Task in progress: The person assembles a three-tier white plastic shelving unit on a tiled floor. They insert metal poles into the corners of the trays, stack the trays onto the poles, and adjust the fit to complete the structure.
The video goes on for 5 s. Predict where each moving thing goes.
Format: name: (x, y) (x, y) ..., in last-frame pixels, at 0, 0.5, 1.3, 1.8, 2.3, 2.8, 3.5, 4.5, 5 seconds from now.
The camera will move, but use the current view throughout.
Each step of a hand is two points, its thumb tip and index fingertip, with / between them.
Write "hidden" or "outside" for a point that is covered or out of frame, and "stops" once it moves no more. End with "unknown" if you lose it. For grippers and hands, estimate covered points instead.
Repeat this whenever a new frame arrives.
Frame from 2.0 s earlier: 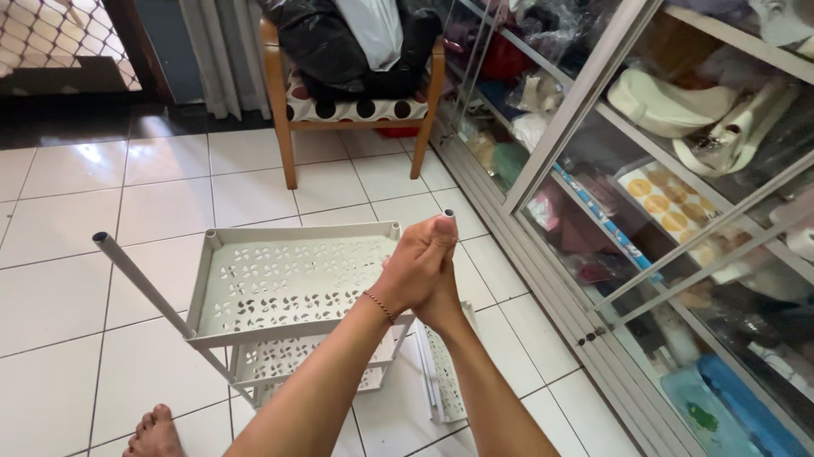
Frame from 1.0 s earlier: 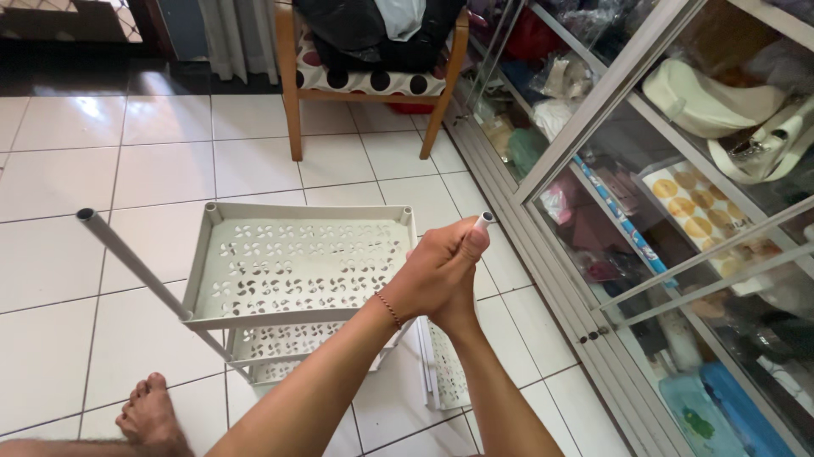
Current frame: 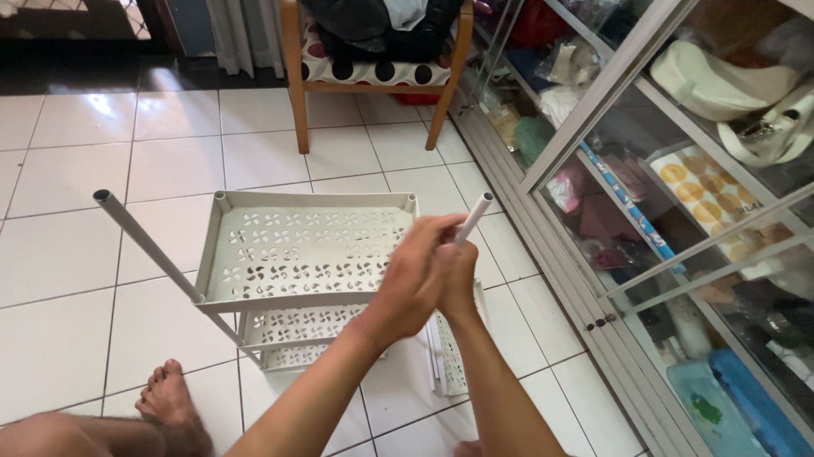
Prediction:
white tiered shelving unit: (312, 282) (308, 295) (335, 279) (344, 276) (344, 277) (345, 269) stops
white metal pole: (458, 239) (439, 281) (280, 280) (262, 277) (257, 278) (253, 268) stops
white metal pole: (431, 353) (431, 353) (431, 353) (431, 353) (431, 353) (431, 353) (426, 359) (463, 270) (453, 254)
left hand: (446, 249)/(454, 224) (396, 351)/(372, 302) (296, 321)/(290, 263) (286, 314)/(304, 274) (274, 274)/(282, 305) (286, 316)/(244, 326) (411, 402)/(405, 389) (411, 366)/(409, 352) (369, 334)/(366, 305)
right hand: (427, 235)/(432, 249) (409, 267)/(426, 299) (420, 259)/(426, 267) (393, 254)/(410, 269) (390, 255)/(400, 278) (428, 369)/(428, 376) (423, 388)/(430, 376) (437, 290)/(438, 288) (417, 289)/(421, 284)

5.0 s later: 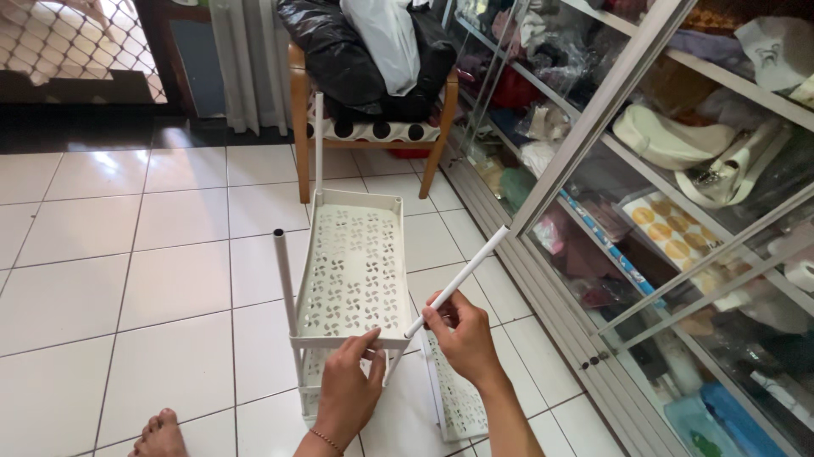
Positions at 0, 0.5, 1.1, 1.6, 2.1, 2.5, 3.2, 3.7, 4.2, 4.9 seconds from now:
white tiered shelving unit: (356, 298) (356, 298) (356, 298) (356, 298) (356, 298) (359, 307) (351, 303) (328, 294) (314, 308) (314, 302)
white metal pole: (286, 282) (286, 282) (286, 282) (286, 282) (286, 282) (299, 286) (221, 177) stops
white metal pole: (455, 282) (435, 284) (438, 297) (434, 297) (430, 301) (435, 295) (425, 296) (350, 305) (202, 277) (188, 252)
left hand: (381, 354)/(378, 327) (389, 348)/(384, 319) (448, 256)/(442, 287) (438, 258)/(438, 291) (300, 283)/(248, 265) (295, 257)/(310, 276) (352, 318)/(281, 297) (353, 340)/(344, 324) (237, 322)/(207, 308) (374, 340)/(367, 308)
right hand: (426, 310)/(429, 306) (412, 317)/(418, 312) (424, 332)/(425, 323) (414, 334)/(421, 326) (427, 263)/(427, 276) (447, 258)/(439, 286) (438, 261)/(425, 284) (398, 286)/(385, 283) (439, 318)/(441, 319) (416, 328)/(422, 298)

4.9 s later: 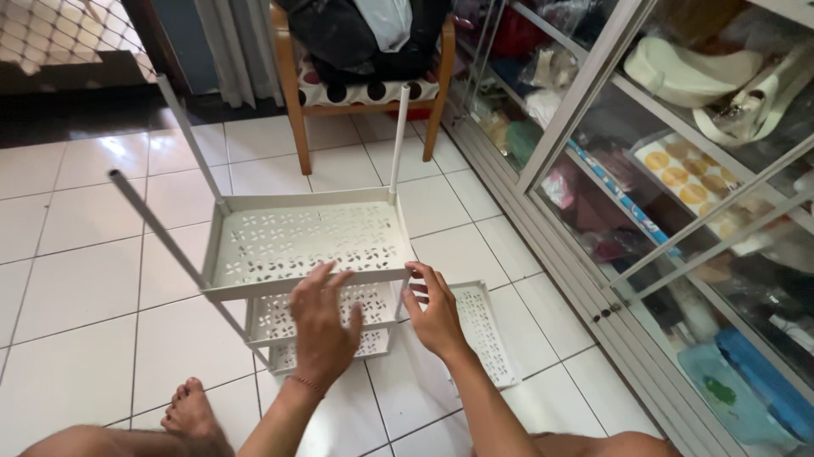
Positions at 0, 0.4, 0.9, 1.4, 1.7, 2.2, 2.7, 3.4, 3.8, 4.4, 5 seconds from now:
white metal pole: (159, 228) (159, 228) (159, 228) (159, 228) (159, 228) (159, 228) (159, 228) (159, 228) (159, 228) (159, 228) (174, 238)
white metal pole: (439, 352) (439, 352) (439, 347) (427, 360) (428, 355) (467, 228) (434, 211) (408, 218) (411, 228) (408, 229) (422, 231)
left hand: (358, 306)/(348, 274) (402, 305)/(400, 268) (399, 313)/(390, 288) (397, 313)/(388, 295) (398, 311)/(397, 282) (383, 315)/(396, 267) (379, 314)/(390, 267) (414, 189)/(418, 167) (429, 181)/(422, 213) (420, 186)/(422, 219) (135, 192)/(185, 219)
right hand: (404, 291)/(409, 259) (450, 345)/(451, 345) (435, 371)/(436, 361) (435, 373)/(434, 378) (423, 372)/(429, 361) (447, 249)/(450, 242) (414, 234)/(417, 228) (400, 253)/(403, 241) (414, 255)/(414, 249) (411, 259)/(406, 244) (419, 191)/(416, 228)

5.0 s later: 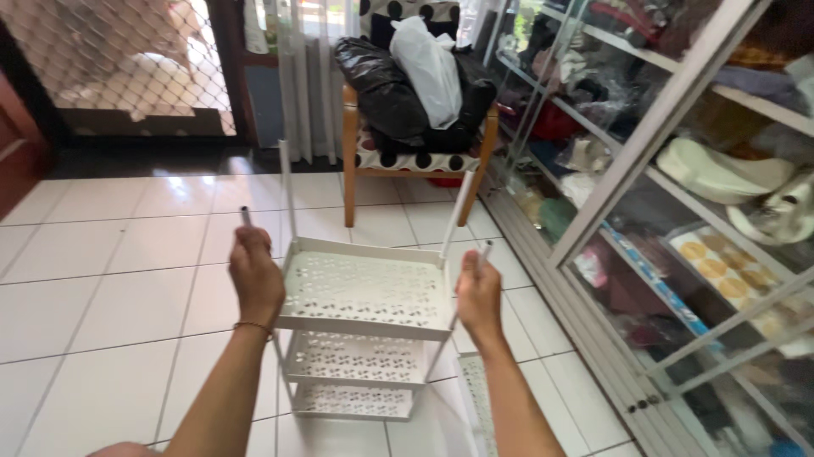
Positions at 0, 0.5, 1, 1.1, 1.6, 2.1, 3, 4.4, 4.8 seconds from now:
white metal pole: (258, 264) (279, 261) (284, 261) (287, 257) hidden hidden (250, 365) stops
white metal pole: (469, 287) (493, 287) (495, 308) stops
white perforated plastic tray: (480, 404) (480, 404) (480, 404) (480, 404) (480, 404) (498, 406) (576, 264) (399, 200) (396, 209)
left hand: (240, 222)/(267, 249) (264, 234)/(285, 265) (262, 235)/(280, 264) (261, 236)/(280, 265) (434, 418)/(438, 407) outside/(467, 437) (523, 392)/(534, 378) (244, 223)/(256, 214) (248, 222)/(260, 214)
right hand: (471, 250)/(463, 283) (500, 251)/(495, 287) (529, 321)/(516, 328) (510, 367)/(506, 378) outside outside (579, 336)/(567, 333) (544, 231)/(521, 241) (546, 248)/(523, 259)

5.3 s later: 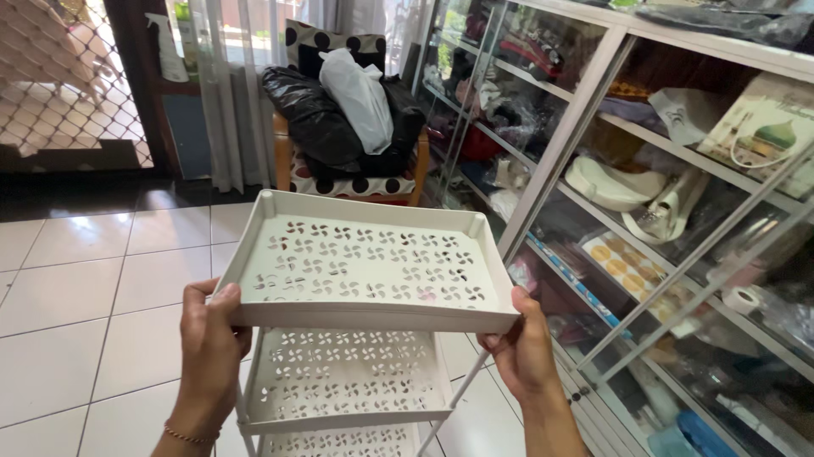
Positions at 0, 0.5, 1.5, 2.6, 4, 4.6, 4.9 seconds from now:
white tiered shelving unit: (346, 394) (346, 394) (346, 394) (346, 394) (346, 394) (346, 394) (364, 419)
white metal pole: (240, 400) (240, 400) (254, 372) (258, 380) (262, 377) (260, 378) hidden
white metal pole: (468, 377) (484, 410) (498, 407) (495, 410) (497, 402) (495, 414) (468, 438)
white perforated plastic tray: (369, 264) (386, 278) (402, 281) (402, 283) (400, 276) (399, 284) (388, 278)
left hand: (227, 286)/(233, 288) (233, 296)/(239, 301) (241, 280)/(251, 301) (242, 282)/(261, 279) (236, 279)/(264, 273) (245, 290)/(253, 278) (250, 281)/(219, 274)
right hand: (521, 289)/(492, 297) (546, 320)/(504, 339) (560, 330)/(526, 328) (566, 326)/(524, 348) (570, 329)/(510, 342) (567, 338)/(519, 370) (545, 364)/(487, 360)

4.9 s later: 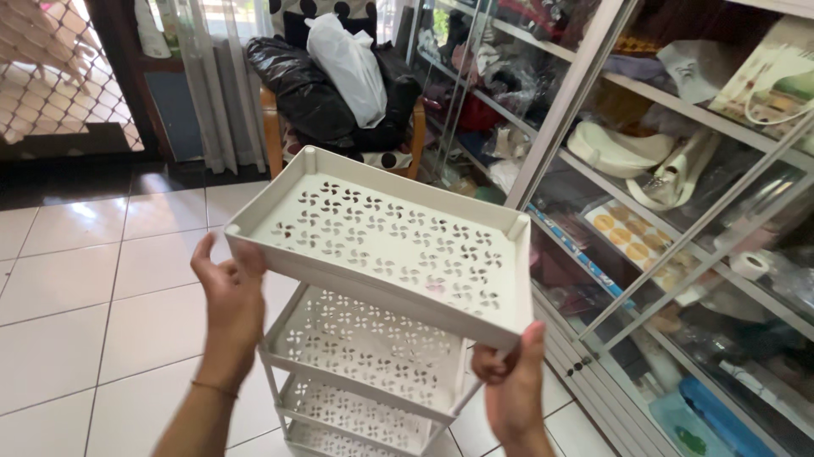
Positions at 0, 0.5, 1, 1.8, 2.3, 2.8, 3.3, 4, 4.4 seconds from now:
white tiered shelving unit: (362, 374) (308, 358) (370, 386) (380, 430) (380, 430) (354, 385) (345, 389) (343, 397) (358, 398)
white metal pole: (468, 394) hidden hidden (289, 352) (289, 352) (289, 352) (289, 352) (289, 352) hidden
white perforated plastic tray: (388, 244) (362, 254) (376, 221) (374, 219) (377, 217) (378, 219) (375, 220) stops
left hand: (247, 247)/(216, 242) (387, 363)/(367, 318) (275, 310)/(260, 286) (427, 318)/(434, 283) (429, 329)/(426, 280) (329, 194)/(289, 181) (341, 208)/(302, 177) (325, 212)/(298, 182) (338, 250)/(279, 215)
right hand: (545, 322)/(487, 321) (521, 321)/(495, 319) (458, 319)/(450, 304) (440, 330)/(425, 316) (489, 300)/(468, 284) (427, 208)/(455, 196) (430, 217)/(452, 207) (430, 236)/(451, 225) (453, 276)/(455, 256)

